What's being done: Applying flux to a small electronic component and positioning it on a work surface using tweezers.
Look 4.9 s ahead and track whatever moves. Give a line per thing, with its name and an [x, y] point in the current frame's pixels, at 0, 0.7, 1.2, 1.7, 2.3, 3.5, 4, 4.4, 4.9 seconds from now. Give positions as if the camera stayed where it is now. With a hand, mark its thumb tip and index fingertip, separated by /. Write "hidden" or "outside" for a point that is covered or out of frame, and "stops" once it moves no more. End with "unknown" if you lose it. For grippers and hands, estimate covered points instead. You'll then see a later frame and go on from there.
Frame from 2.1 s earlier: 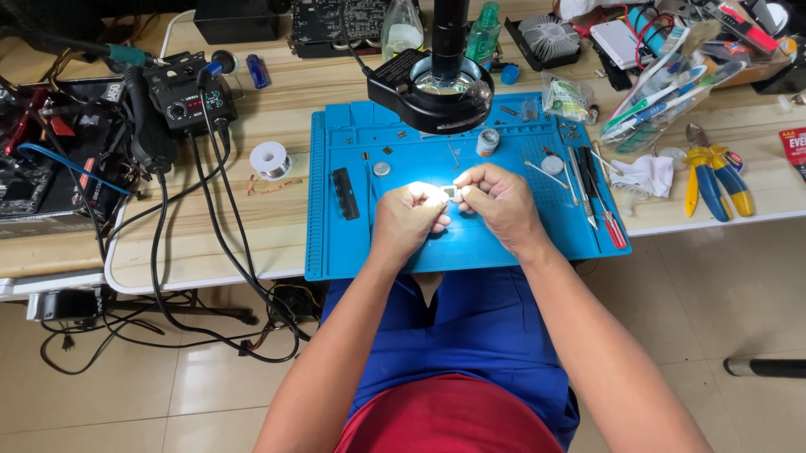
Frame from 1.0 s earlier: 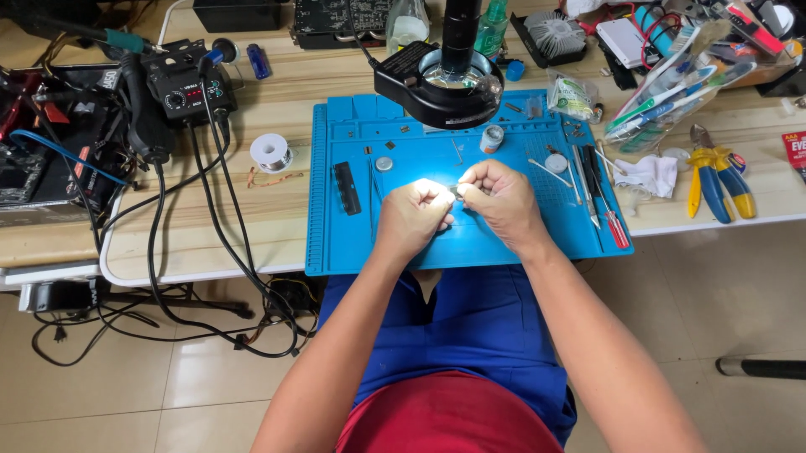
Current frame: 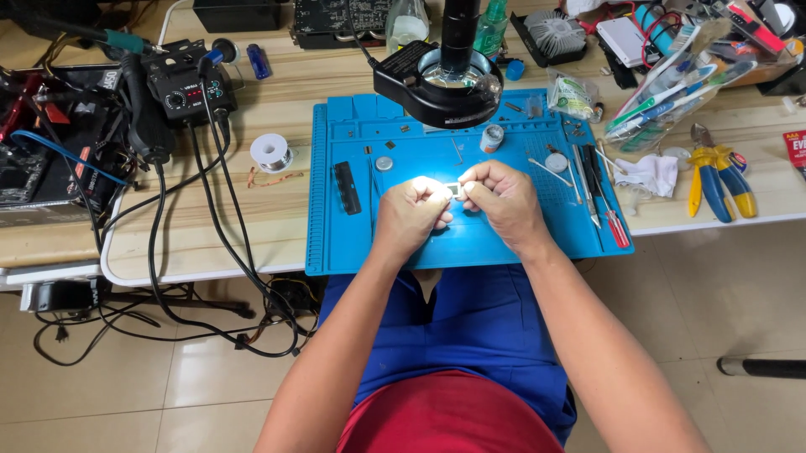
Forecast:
left hand: [445, 194]/[449, 203] [446, 191]/[448, 205] [443, 193]/[446, 200] [440, 199]/[441, 205] [442, 201]/[440, 207] [438, 206]/[440, 205] [438, 204]/[439, 205] [432, 195]/[436, 197] [436, 189]/[437, 189]
right hand: [466, 187]/[461, 184] [463, 190]/[460, 183] [471, 188]/[467, 173] [457, 197]/[452, 190] [455, 201]/[452, 205] [463, 198]/[460, 203] [464, 195]/[465, 204] [466, 193]/[464, 196] [460, 192]/[457, 192]

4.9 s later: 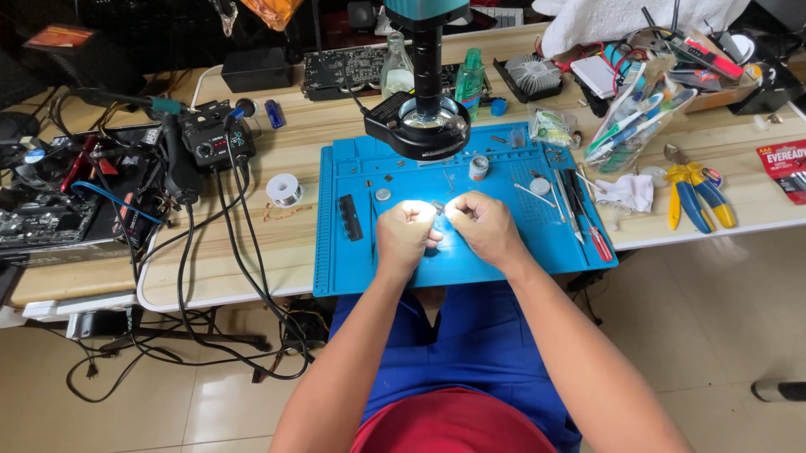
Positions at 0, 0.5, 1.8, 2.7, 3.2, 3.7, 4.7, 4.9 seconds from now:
small dark chip: [440, 208] [444, 206] [444, 212] [436, 227] [440, 221] stops
left hand: [429, 214]/[431, 214] [436, 214]/[438, 218] [432, 217]/[435, 222] [435, 227]/[434, 232] stops

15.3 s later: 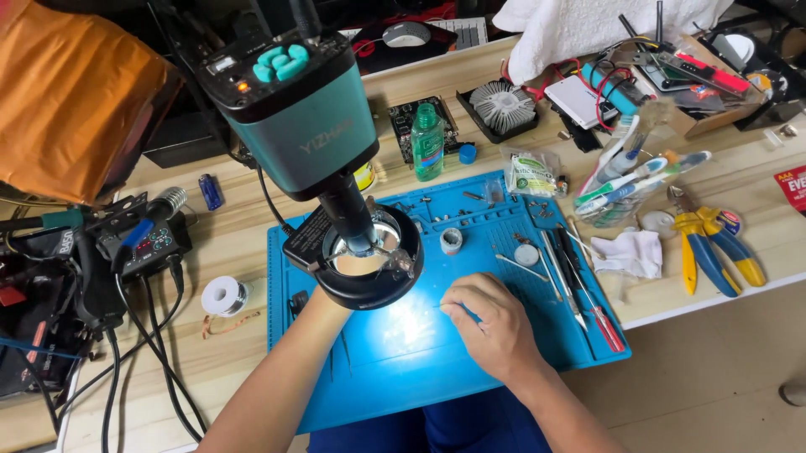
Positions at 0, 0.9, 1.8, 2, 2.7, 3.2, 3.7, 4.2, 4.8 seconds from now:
small dark chip: hidden hidden hidden [448, 308] [446, 307] [429, 332] [428, 335] [429, 326] [430, 327]
silver rectangular metal holder: hidden [405, 359] [400, 367] [401, 367] [401, 350] [412, 340] [411, 340] [411, 338] [410, 345]
left hand: [409, 273]/[408, 278] [403, 348]/[398, 350] [388, 345]/[399, 326] [396, 355]/[414, 342] [412, 357]/[394, 333] [418, 337]/[403, 339] [415, 333]/[408, 337] [415, 341]/[409, 331] [399, 346]/[395, 343]
right hand: [446, 306]/[443, 305] [445, 311]/[445, 313] [449, 309]/[448, 311] [451, 306]/[451, 309] [452, 304]/[453, 307] [434, 327]/[433, 329] [434, 330]/[435, 334] [436, 321]/[436, 325] [438, 320]/[437, 321]

